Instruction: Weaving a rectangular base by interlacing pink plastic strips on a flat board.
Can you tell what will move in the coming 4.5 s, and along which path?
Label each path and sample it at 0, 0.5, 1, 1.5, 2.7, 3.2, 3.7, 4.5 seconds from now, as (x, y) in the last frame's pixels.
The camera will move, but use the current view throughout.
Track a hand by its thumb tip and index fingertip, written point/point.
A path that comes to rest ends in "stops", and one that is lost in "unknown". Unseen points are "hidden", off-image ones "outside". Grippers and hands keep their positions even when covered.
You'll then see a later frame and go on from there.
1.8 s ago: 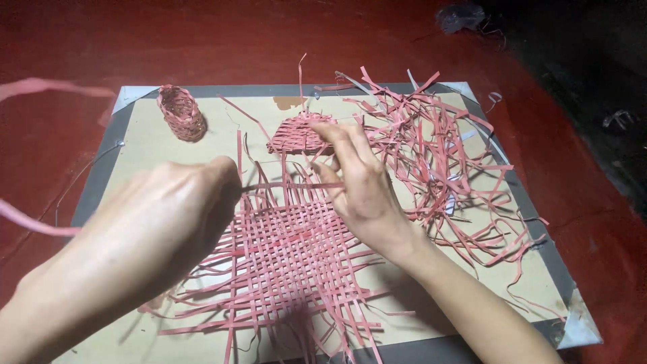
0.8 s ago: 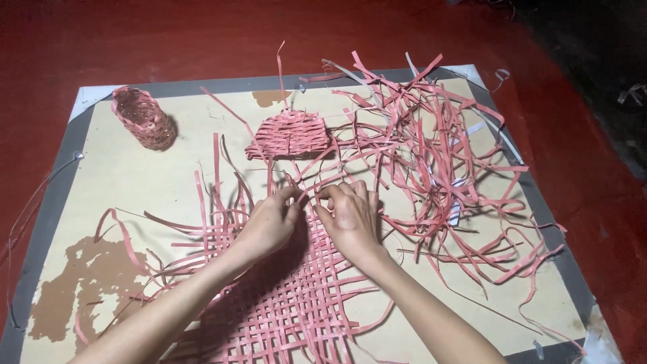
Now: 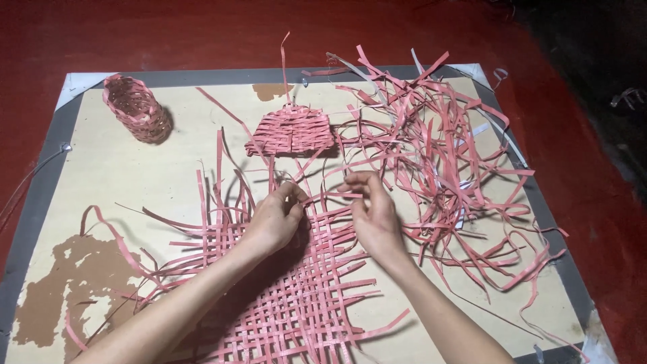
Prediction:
long pink plastic strip: (307, 200) (308, 210) (306, 211) (307, 211) (320, 218) (322, 210) (314, 215) (313, 225)
left hand: (304, 214)/(313, 206) (304, 213)/(303, 218) (302, 222)/(303, 220) (290, 213)/(293, 218) (295, 194)/(292, 193) (304, 191)/(304, 185) (288, 187)/(290, 174) (306, 254)/(309, 248)
right hand: (358, 207)/(345, 183) (361, 218)/(336, 208) (325, 208)/(309, 204) (318, 219)/(308, 208) (323, 215)/(315, 215) (318, 222)/(314, 218) (319, 215)/(312, 213) (317, 211)/(312, 206)

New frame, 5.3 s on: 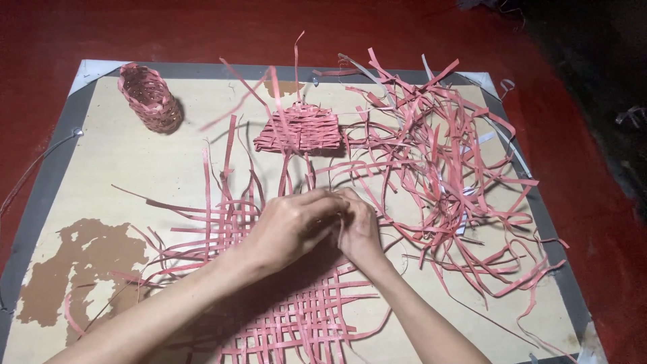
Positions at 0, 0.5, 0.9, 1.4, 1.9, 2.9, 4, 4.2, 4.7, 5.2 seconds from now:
long pink plastic strip: (318, 202) (313, 203) (306, 209) (305, 211) (317, 201) (298, 212) (303, 209) (308, 216) (313, 215) (319, 212)
left hand: (333, 219)/(338, 215) (311, 199)/(305, 206) (302, 213)/(303, 211) (301, 220)/(306, 215) (319, 206)/(322, 191) (280, 211)/(295, 195) (298, 219)/(301, 214) (298, 234)/(307, 230) (297, 244)/(308, 229) (285, 227)/(320, 216)
right hand: (322, 213)/(317, 213) (319, 209)/(316, 209) (320, 211)/(317, 206) (322, 213)/(311, 207) (317, 218)/(311, 209) (306, 213)/(302, 205) (306, 216)/(306, 211) (306, 212)/(307, 211) (309, 213)/(307, 211) (319, 223)/(308, 211)

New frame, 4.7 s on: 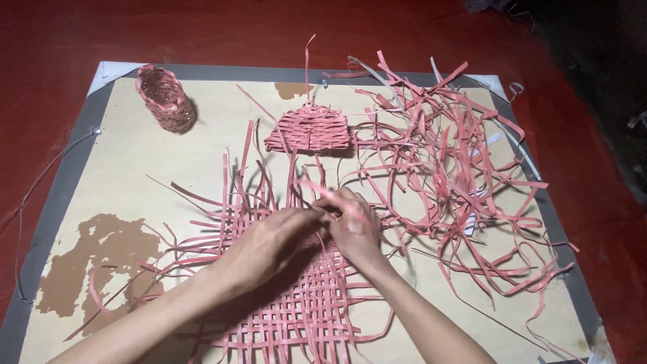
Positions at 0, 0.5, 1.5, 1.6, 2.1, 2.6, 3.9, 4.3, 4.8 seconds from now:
long pink plastic strip: (323, 214) (330, 212) (300, 210) (299, 210) (296, 212) (300, 202) (296, 201) (287, 199) (286, 201)
left hand: (308, 242)/(319, 228) (297, 225)/(331, 216) (298, 215)/(293, 215) (298, 215)/(292, 215) (297, 213)/(295, 215) (302, 207)/(299, 195) (305, 237)/(306, 238) (271, 203)/(277, 195) (281, 200)/(280, 195)
right hand: (320, 213)/(317, 211) (329, 223)/(318, 211) (325, 210)/(316, 202) (336, 210)/(320, 199) (323, 201)/(301, 203) (303, 210)/(297, 202) (300, 204)/(298, 202) (298, 208)/(295, 200) (291, 211)/(293, 193)

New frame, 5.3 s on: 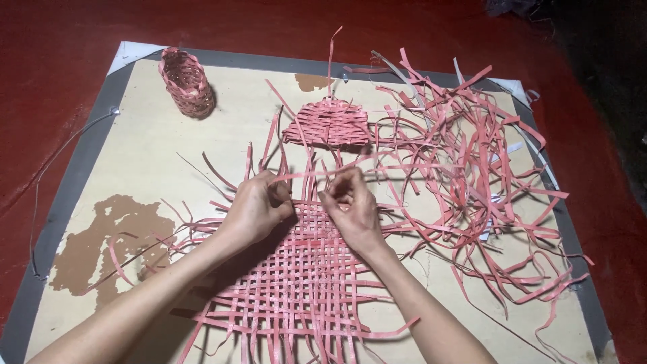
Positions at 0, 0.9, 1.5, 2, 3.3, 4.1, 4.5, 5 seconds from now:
long pink plastic strip: (301, 201) (290, 202) (298, 196) (298, 196) (286, 198) (273, 202) (275, 197) (280, 191)
left hand: (290, 208)/(287, 206) (281, 199)/(288, 179) (287, 213)/(299, 206) (282, 202)/(294, 189) (254, 205)/(258, 175) (270, 203)/(271, 192) (259, 202)/(267, 198) (261, 194)/(262, 196)
right hand: (320, 199)/(329, 187) (303, 204)/(303, 198) (303, 198)/(303, 193) (313, 198)/(308, 184) (311, 207)/(304, 201) (290, 208)/(280, 203) (294, 201)/(284, 197) (296, 198)/(289, 191)

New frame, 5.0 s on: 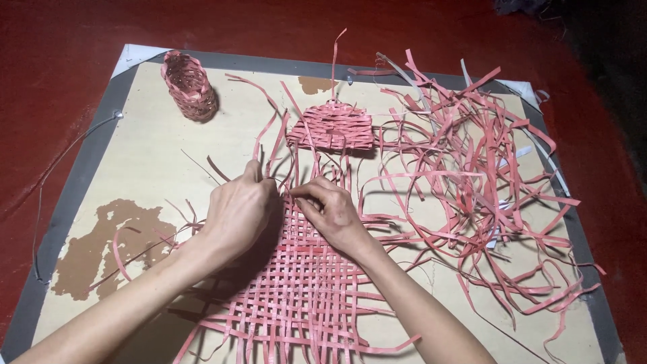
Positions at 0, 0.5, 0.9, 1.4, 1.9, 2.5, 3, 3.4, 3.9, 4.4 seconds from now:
long pink plastic strip: (284, 194) (291, 194) (291, 198) (297, 185) (286, 200) (292, 201) (297, 211) (289, 195) (299, 201) (280, 195)
left hand: (265, 197)/(266, 199) (281, 194)/(294, 179) (282, 216)/(282, 211) (297, 170)/(309, 164) (275, 194)/(278, 176) (277, 184)/(283, 174) (290, 189)/(299, 167) (290, 181)/(291, 176) (283, 224)/(302, 210) (268, 201)/(264, 184)

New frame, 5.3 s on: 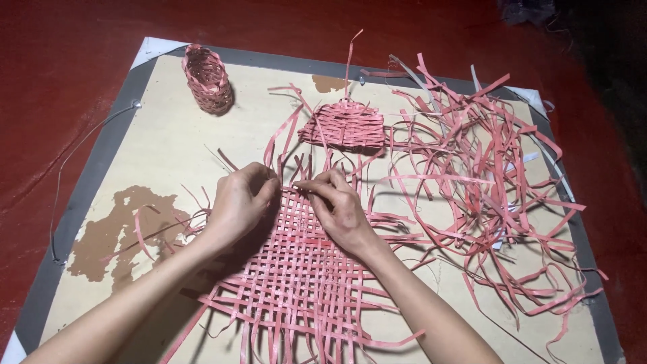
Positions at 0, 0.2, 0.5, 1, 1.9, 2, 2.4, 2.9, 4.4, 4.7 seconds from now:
long pink plastic strip: (287, 188) (285, 190) (278, 185) (292, 178) (288, 187) (289, 185) (279, 185) (281, 185) (281, 176) (282, 177)
left hand: (275, 184)/(277, 180) (271, 184)/(276, 180) (271, 185)/(278, 180) (279, 170)/(291, 163) (280, 193)/(286, 184) (274, 195)/(287, 186) (268, 186)/(264, 154) (262, 179)/(273, 175) (277, 178)/(280, 175) (276, 175)/(278, 177)
right hand: (312, 197)/(298, 187) (315, 191)/(298, 184) (290, 189)/(278, 186) (288, 193)/(283, 188) (293, 187)/(285, 178) (292, 191)/(283, 180) (291, 188)/(288, 184) (303, 189)/(297, 186) (291, 194)/(279, 182) (291, 196)/(282, 180)

